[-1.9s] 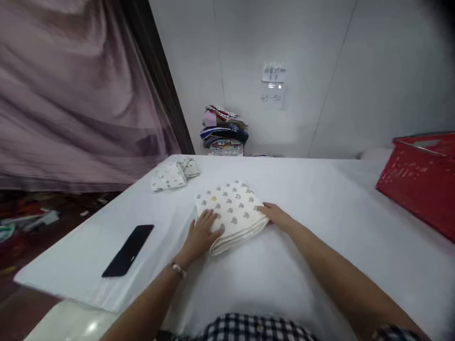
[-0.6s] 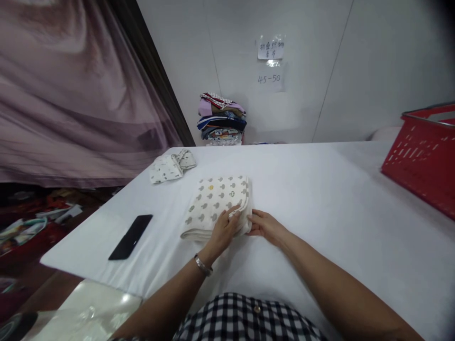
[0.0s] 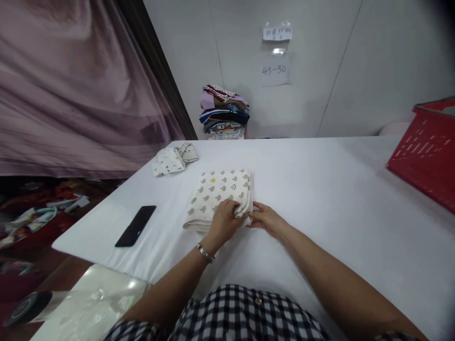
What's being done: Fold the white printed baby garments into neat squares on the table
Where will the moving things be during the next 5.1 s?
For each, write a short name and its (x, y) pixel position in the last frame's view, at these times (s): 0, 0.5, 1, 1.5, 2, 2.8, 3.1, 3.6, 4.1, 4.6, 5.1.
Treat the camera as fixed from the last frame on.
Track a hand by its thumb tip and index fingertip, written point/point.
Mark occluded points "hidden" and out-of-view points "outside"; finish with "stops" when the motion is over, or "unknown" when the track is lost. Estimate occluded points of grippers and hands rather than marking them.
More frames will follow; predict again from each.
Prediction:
left hand: (245, 213)/(241, 208) (235, 205)/(235, 210) (241, 218)/(243, 208) (230, 206)/(231, 198) (230, 213)/(241, 202) (236, 208)/(238, 215) (233, 206)/(236, 215) (238, 215)/(243, 214) (239, 217)/(241, 214) (229, 207)/(230, 212) (243, 229)/(250, 210)
right hand: (248, 214)/(246, 204) (247, 212)/(245, 204) (247, 215)/(245, 203) (248, 216)/(247, 202) (248, 213)/(254, 198) stops

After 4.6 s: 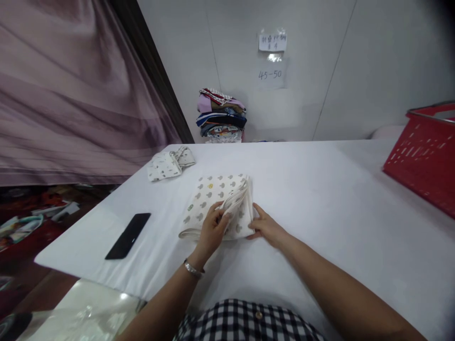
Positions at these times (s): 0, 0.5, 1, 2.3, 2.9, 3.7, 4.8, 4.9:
left hand: (228, 214)/(229, 220) (243, 237)/(250, 217) (229, 219)/(224, 203) (184, 238)/(178, 223) (184, 236)/(186, 221) (184, 234)/(187, 219) (212, 207)/(210, 195) (212, 207)/(211, 195)
right hand: (249, 226)/(255, 204) (248, 219)/(253, 203) (244, 222)/(255, 203) (245, 223)/(256, 205) (244, 224)/(256, 205) (238, 223)/(255, 204) (228, 207)/(237, 192) (227, 207)/(237, 192)

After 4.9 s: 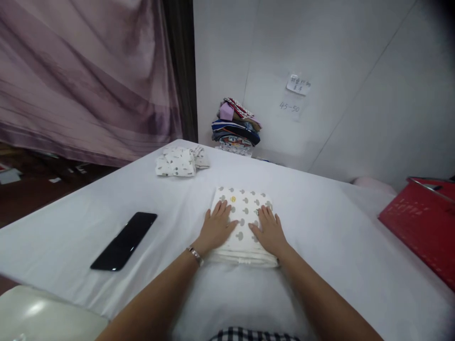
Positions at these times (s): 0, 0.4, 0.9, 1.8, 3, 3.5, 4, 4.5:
white garment with gray tree-like motifs: (242, 224) (244, 225) (242, 227) (246, 229) (260, 227) (242, 219) (249, 218) (262, 222)
left hand: (235, 221)/(232, 207) (235, 222)/(233, 208) (227, 217)/(225, 204) (223, 211)/(226, 209) (237, 224)/(237, 211) (241, 233)/(238, 218) (245, 239)/(244, 215) (247, 243)/(248, 224)
right hand: (252, 225)/(258, 210) (248, 203)/(257, 193) (250, 206)/(257, 197) (268, 225)/(281, 215) (281, 211)/(285, 193) (248, 239)/(239, 216) (249, 247)/(247, 216) (273, 226)/(268, 204)

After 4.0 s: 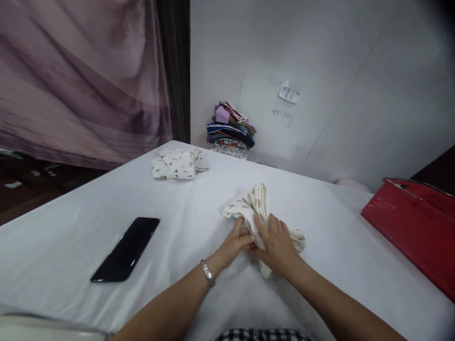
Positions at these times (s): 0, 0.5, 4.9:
white garment with gray tree-like motifs: (257, 218) (268, 221) hidden
left hand: (257, 238)/(251, 216) (256, 242)/(254, 224) (254, 231)/(249, 229)
right hand: (257, 246)/(255, 216) (279, 224)/(272, 204) (293, 263)/(281, 260)

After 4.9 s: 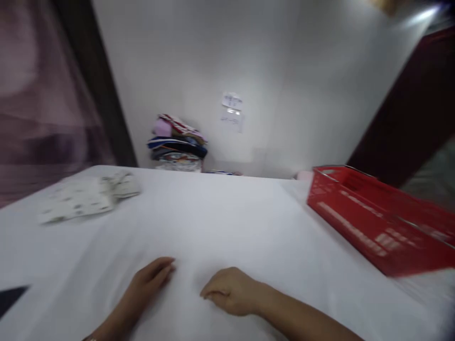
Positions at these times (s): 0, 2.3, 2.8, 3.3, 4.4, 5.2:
white garment with small scattered prints: (87, 197) (101, 201) (197, 260) (185, 270) (179, 267) (193, 268)
left hand: (174, 267)/(174, 264) (119, 197)/(117, 192) (202, 296)/(207, 271) (130, 225)/(145, 228) (203, 259)/(198, 237) (139, 205)/(142, 204)

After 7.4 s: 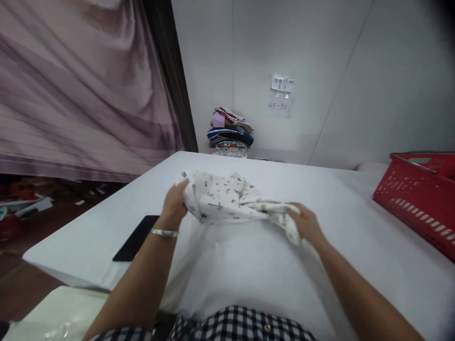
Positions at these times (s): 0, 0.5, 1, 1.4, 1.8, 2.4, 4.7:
white garment with small scattered prints: (238, 201) (243, 217) (246, 230) (246, 225) (251, 216) (250, 230) (263, 182)

